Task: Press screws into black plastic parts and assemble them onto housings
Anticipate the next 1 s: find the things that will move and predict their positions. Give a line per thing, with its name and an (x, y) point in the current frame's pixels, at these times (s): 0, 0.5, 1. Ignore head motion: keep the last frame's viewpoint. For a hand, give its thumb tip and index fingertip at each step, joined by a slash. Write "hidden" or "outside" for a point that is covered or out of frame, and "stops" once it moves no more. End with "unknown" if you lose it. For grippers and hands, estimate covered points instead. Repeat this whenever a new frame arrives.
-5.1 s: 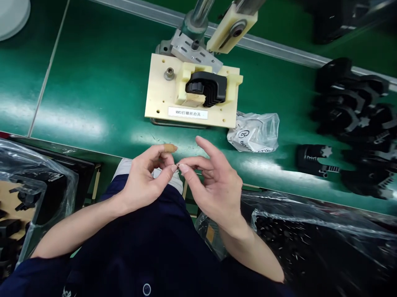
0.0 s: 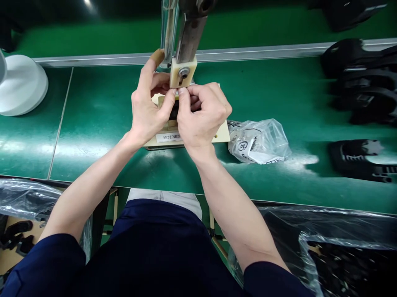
left hand: (179, 88)/(164, 47) (183, 90)/(175, 38) (181, 82)/(164, 29)
right hand: (183, 84)/(176, 93) (182, 85)/(180, 95) (184, 105)/(183, 113)

